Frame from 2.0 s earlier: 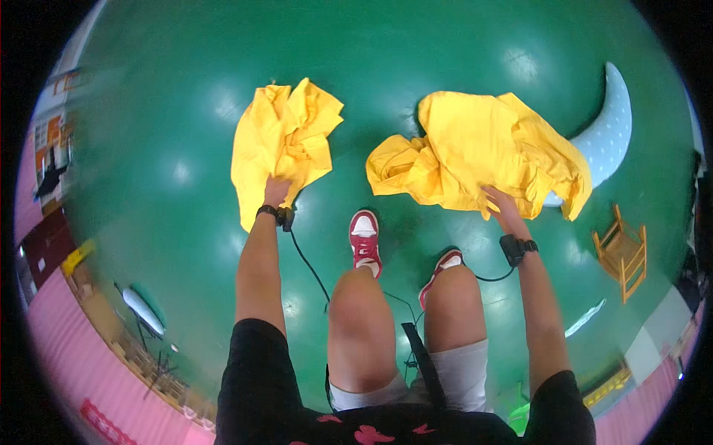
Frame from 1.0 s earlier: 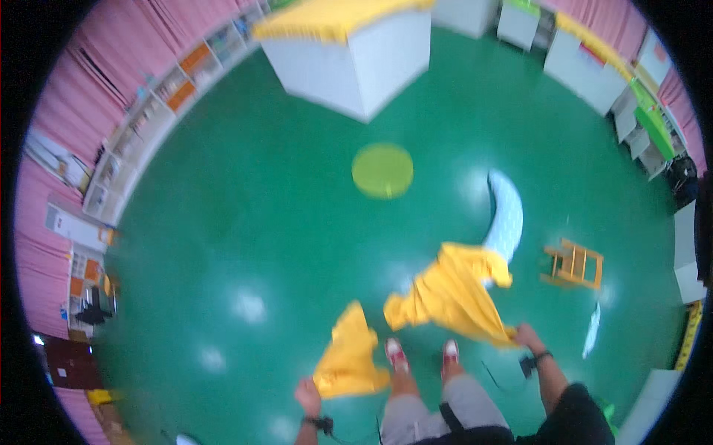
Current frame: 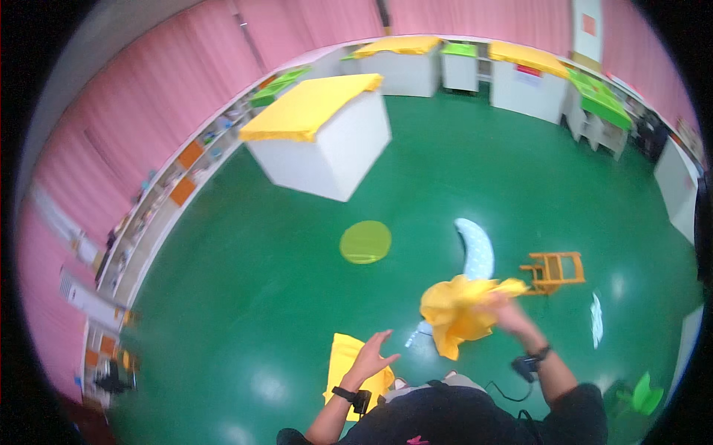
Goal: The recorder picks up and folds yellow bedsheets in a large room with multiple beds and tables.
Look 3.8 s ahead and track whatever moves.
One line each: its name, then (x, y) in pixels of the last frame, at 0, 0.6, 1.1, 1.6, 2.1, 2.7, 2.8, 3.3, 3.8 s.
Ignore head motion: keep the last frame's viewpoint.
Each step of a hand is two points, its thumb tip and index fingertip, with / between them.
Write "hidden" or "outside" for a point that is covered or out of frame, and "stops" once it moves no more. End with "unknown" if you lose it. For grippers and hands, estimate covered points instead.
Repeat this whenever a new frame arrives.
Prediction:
smaller yellow ruffled sheet: (348, 365) (348, 365) (348, 365) (348, 365) (348, 365) (348, 365) (348, 365) (348, 365) (338, 379)
larger yellow ruffled sheet: (459, 309) (533, 291) (413, 353) (380, 371) (333, 381) (374, 324) (367, 325) (390, 302) (411, 314)
left hand: (396, 354)/(392, 342) (429, 336)/(429, 332) (342, 380)/(342, 375) (341, 430)/(332, 425) (354, 329)/(345, 331) (378, 370)/(368, 371) (370, 394)/(367, 397) (363, 408)/(358, 418) (368, 394)/(376, 395)
right hand: (478, 305)/(475, 304) (623, 266)/(621, 258) (535, 346)/(534, 349) (409, 286)/(416, 275) (343, 342)/(315, 335) (359, 305)/(367, 311) (350, 313)/(356, 314) (409, 269)/(410, 261) (417, 281)/(419, 275)

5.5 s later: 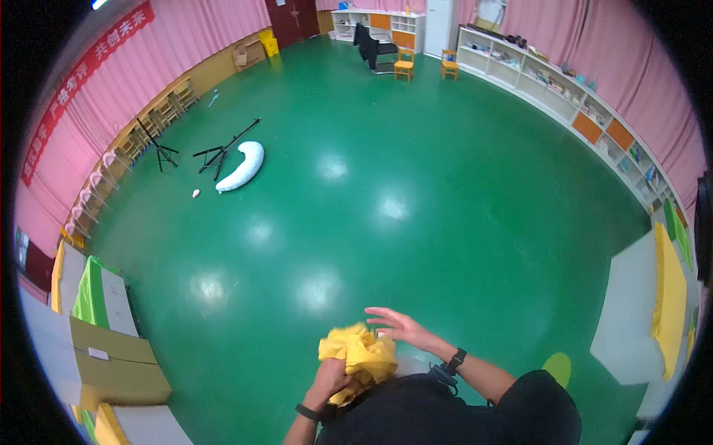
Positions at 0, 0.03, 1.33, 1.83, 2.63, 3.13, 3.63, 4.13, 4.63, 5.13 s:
smaller yellow ruffled sheet: hidden hidden (222, 282) (177, 239) (157, 219) (138, 212) (126, 212) (113, 221) (89, 232) (84, 263)
larger yellow ruffled sheet: (359, 356) (352, 353) (206, 235) (175, 204) (145, 192) (129, 187) (117, 192) (107, 195) (97, 207) (91, 215)
left hand: (357, 370)/(356, 362) (351, 364)/(351, 355) (187, 246)/(183, 242) (171, 215)/(169, 217) (143, 202)/(144, 201) (132, 190)/(131, 193) (121, 199)/(122, 198) (108, 207)/(109, 208) (81, 228)/(82, 229) (72, 261)/(72, 265)
right hand: (382, 340)/(371, 319) (378, 328)/(366, 301) (217, 253)/(218, 245) (181, 209)/(180, 209) (149, 190)/(147, 191) (131, 183)/(130, 186) (119, 190)/(119, 191) (108, 193)/(109, 194) (96, 206)/(96, 208) (88, 212)/(89, 213)

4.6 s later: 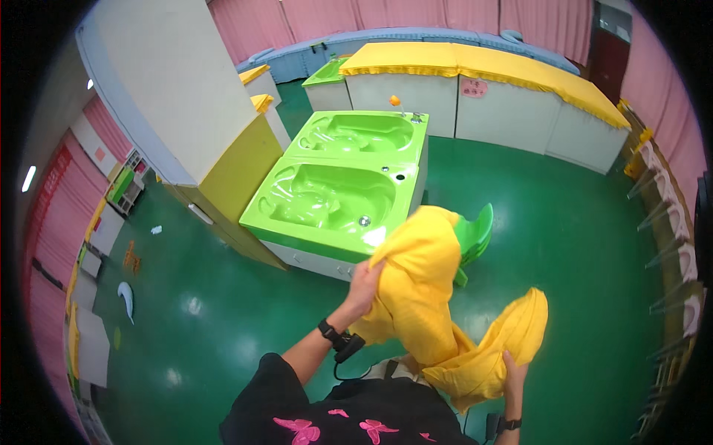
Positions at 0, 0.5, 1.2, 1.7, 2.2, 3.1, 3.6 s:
smaller yellow ruffled sheet: (414, 278) (389, 200) (444, 170) stops
larger yellow ruffled sheet: (499, 356) (563, 273) (596, 144) (591, 136) (583, 111) (554, 74) (541, 70)
left hand: (383, 261)/(394, 261) (362, 156)/(350, 156) (597, 169)/(593, 161) (580, 125)/(576, 129) (564, 87)/(562, 87) (537, 46)/(534, 46) (534, 36)/(532, 37)
right hand: (506, 354)/(520, 341) (581, 264)/(583, 262) (602, 165)/(598, 151) (606, 138)/(605, 135) (618, 130)/(615, 131) (593, 75)/(591, 74) (569, 75)/(569, 75)

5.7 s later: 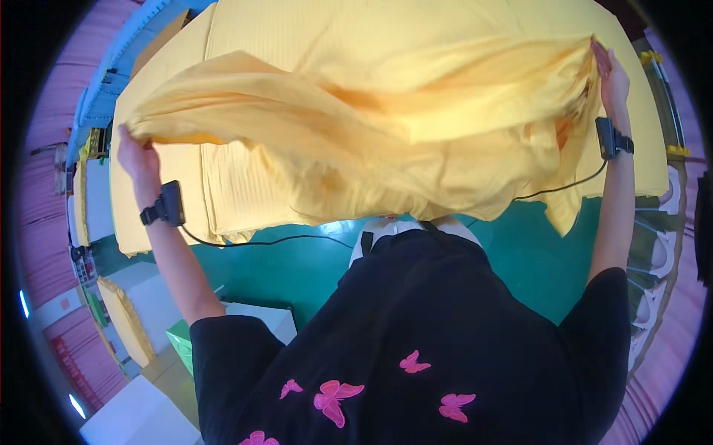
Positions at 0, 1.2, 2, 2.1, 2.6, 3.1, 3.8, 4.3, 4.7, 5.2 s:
larger yellow ruffled sheet: (373, 133) (439, 109) (522, 101) (440, 105) (448, 127) (449, 145) (446, 173) (438, 194) (454, 205) (434, 231)
left hand: (120, 127)/(134, 120) (449, 180)/(456, 152) unknown
right hand: (607, 51)/(593, 45) (528, 162)/(538, 159) (597, 179)/(592, 176) (588, 186)/(585, 181) (541, 191)/(545, 183) (607, 229)/(603, 225) (568, 240)/(564, 233) (529, 257)/(524, 249) (562, 275)/(562, 275) (544, 281)/(544, 282)

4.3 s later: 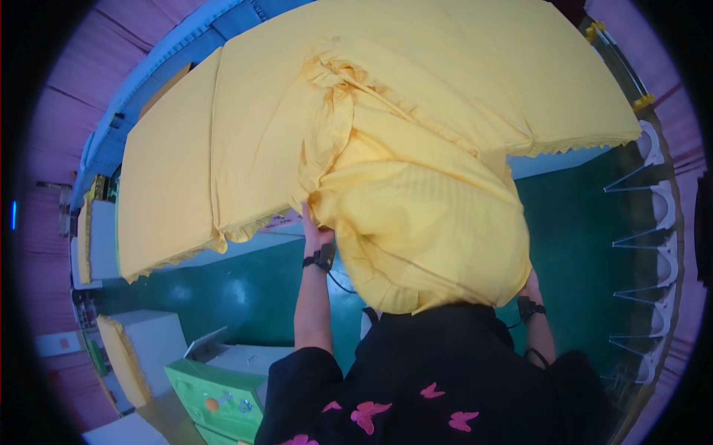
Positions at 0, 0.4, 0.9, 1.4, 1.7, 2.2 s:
larger yellow ruffled sheet: (414, 200) (436, 213) (422, 248) (468, 295) (465, 314) (465, 301)
left hand: (305, 202)/(323, 198) (348, 290)/(342, 284) (339, 372)/(346, 365) (352, 392)/(358, 388) (279, 350)/(285, 342) (205, 333)/(203, 324)
right hand: (530, 255)/(523, 250) (573, 272)/(573, 274) (555, 286)/(555, 289) (571, 330)/(579, 328) (597, 247)/(598, 245) (631, 205)/(622, 201)

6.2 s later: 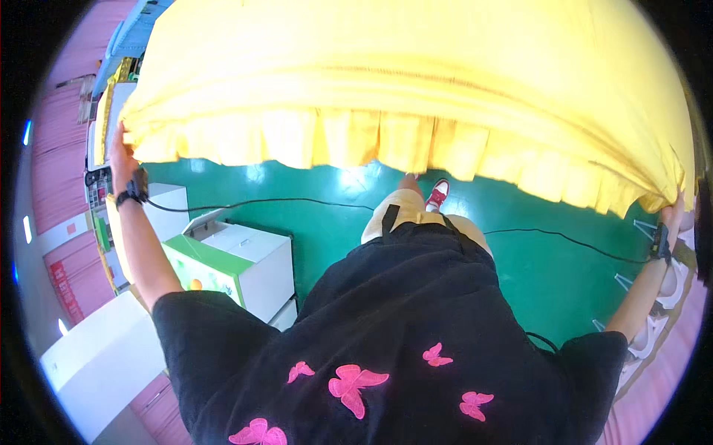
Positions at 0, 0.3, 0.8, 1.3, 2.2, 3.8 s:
larger yellow ruffled sheet: (401, 95) outside (219, 60) (134, 121) (113, 120) outside
left hand: (99, 137)/(106, 137) (105, 148)/(108, 144) (122, 174)/(117, 172) (107, 122)/(105, 125) (90, 148)/(92, 146) unknown
right hand: (663, 166)/(658, 160) (654, 109)/(647, 106) (587, 96)/(599, 102) (194, 107)/(216, 97) (152, 81)/(161, 72) unknown

